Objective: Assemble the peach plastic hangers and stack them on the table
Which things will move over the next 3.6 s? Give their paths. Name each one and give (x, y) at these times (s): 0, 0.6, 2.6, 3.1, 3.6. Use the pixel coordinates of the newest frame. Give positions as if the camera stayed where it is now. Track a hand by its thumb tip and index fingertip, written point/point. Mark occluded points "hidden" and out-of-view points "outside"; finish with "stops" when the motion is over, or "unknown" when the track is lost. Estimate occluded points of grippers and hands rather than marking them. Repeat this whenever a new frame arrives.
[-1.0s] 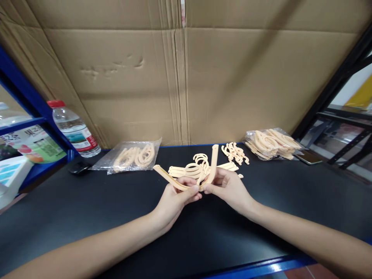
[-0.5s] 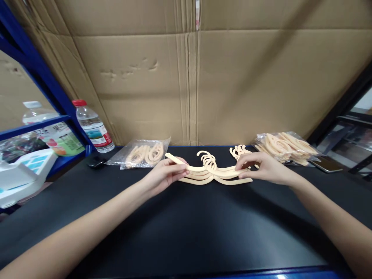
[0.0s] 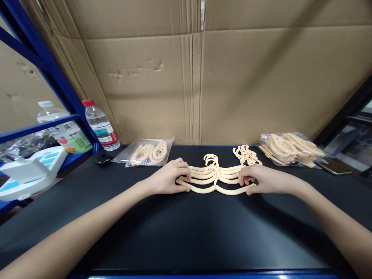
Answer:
peach plastic hanger: (215, 187) (214, 183) (212, 162) stops
stack of peach hangers: (213, 170) (214, 169) (208, 154) stops
left hand: (191, 190)/(190, 185) (206, 192)/(207, 172) unknown
right hand: (250, 191)/(245, 189) (218, 191)/(217, 170) (273, 138)/(264, 141) (268, 139)/(260, 142) (264, 141)/(257, 141)

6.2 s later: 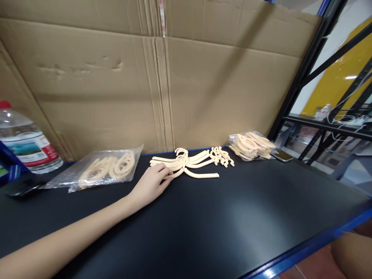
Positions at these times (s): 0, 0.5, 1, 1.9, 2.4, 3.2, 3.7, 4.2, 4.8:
peach plastic hanger: (184, 168) (183, 168) (182, 163) (181, 162) (180, 164) (176, 167) (178, 169) (177, 170) (177, 165)

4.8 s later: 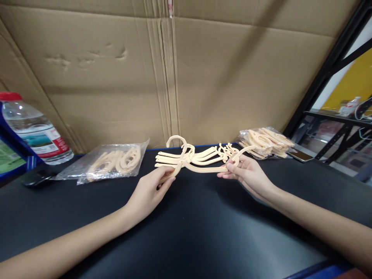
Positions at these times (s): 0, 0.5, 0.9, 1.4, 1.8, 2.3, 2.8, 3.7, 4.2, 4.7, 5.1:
peach plastic hanger: (184, 161) (181, 163) (190, 186) (191, 183) (188, 180) stops
peach hanger end piece: (238, 155) (240, 161) (245, 184) (245, 183) (241, 181) stops
left hand: (173, 178)/(175, 174) (167, 179)/(168, 173) (171, 198)/(175, 199) (157, 191)/(159, 194) (155, 192)/(155, 195) (157, 190)/(160, 187) (156, 188)/(157, 189) (137, 177)/(149, 180) (133, 187)/(142, 186) (164, 170)/(167, 168) (173, 170)/(173, 172)
right hand: (225, 164)/(229, 164) (239, 159)/(237, 156) (246, 184)/(250, 181) (245, 183)/(250, 180) (240, 181)/(246, 179) (239, 179)/(242, 177) (237, 178)/(241, 176) (244, 149)/(243, 148) (243, 149)/(242, 149) (239, 155)/(233, 153) (238, 155)/(233, 155)

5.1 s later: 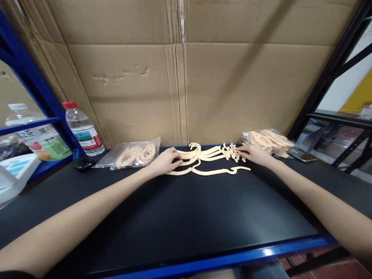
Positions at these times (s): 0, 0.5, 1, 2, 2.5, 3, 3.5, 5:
peach plastic hanger: (197, 157) (197, 152) (195, 153) (193, 156) (194, 157) (194, 158) (190, 152) (191, 168)
peach hanger end piece: (241, 151) (247, 138) (231, 143) (239, 151) (236, 151) (233, 152) (237, 148) (233, 171)
left hand: (181, 161)/(182, 163) (182, 155)/(182, 157) (177, 167)/(182, 165) (175, 168)/(180, 168) (176, 168)/(180, 169) (176, 168)/(180, 168) (175, 167)/(180, 165) (168, 175)/(173, 173)
right hand: (238, 152)/(234, 153) (246, 139)/(241, 139) (237, 141)/(232, 142) (230, 160)/(233, 158) (229, 160)/(229, 162) (228, 163)/(233, 163) (227, 155)/(229, 155) (236, 172)/(234, 171)

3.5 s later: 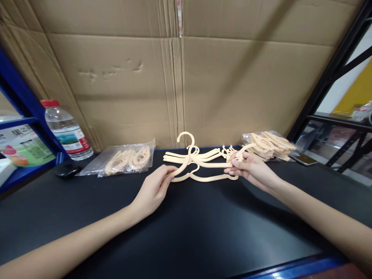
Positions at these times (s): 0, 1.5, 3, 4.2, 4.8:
peach plastic hanger: (189, 158) (191, 175) (195, 175) (195, 174) (193, 172)
peach hanger end piece: (241, 153) (236, 177) (239, 173) (238, 172) (235, 170)
left hand: (172, 175)/(178, 173) (164, 184)/(169, 181) (171, 184)/(176, 180) (170, 183)/(175, 180) (169, 181)/(174, 178)
right hand: (231, 161)/(232, 160) (240, 179)/(236, 177) (242, 172)/(240, 168) (240, 175)/(237, 173) (238, 172)/(235, 170)

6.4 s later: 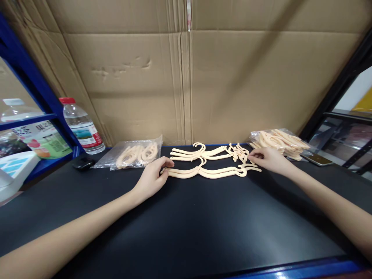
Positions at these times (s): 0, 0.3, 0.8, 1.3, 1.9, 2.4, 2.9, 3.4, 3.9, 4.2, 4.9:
peach plastic hanger: (200, 156) (200, 156) (201, 154) (202, 143) (197, 155) (199, 160) (200, 161) (200, 163) (199, 162) (198, 154) (191, 148)
peach hanger end piece: hidden hidden (238, 153) (244, 151) (248, 150) (251, 153) (253, 155) (250, 154) (247, 154) (249, 151) (247, 161)
left hand: (168, 169)/(174, 168) (172, 162)/(178, 158) (184, 159)/(187, 158) (184, 148)/(186, 149) (181, 172)/(184, 168) (182, 173)/(185, 170) (183, 173)/(185, 170) (183, 173)/(185, 170) (182, 173)/(184, 171) (181, 172)/(185, 169) (175, 163)/(174, 163)
right hand: (248, 157)/(249, 161) (250, 153)/(248, 155) (238, 156)/(230, 156) (238, 149)/(233, 150) (246, 147)/(244, 149) (240, 161)/(240, 159) (243, 167)/(244, 166) (242, 166)/(242, 170) (238, 165)/(241, 166) (237, 161)/(239, 161) (255, 160)/(250, 155)

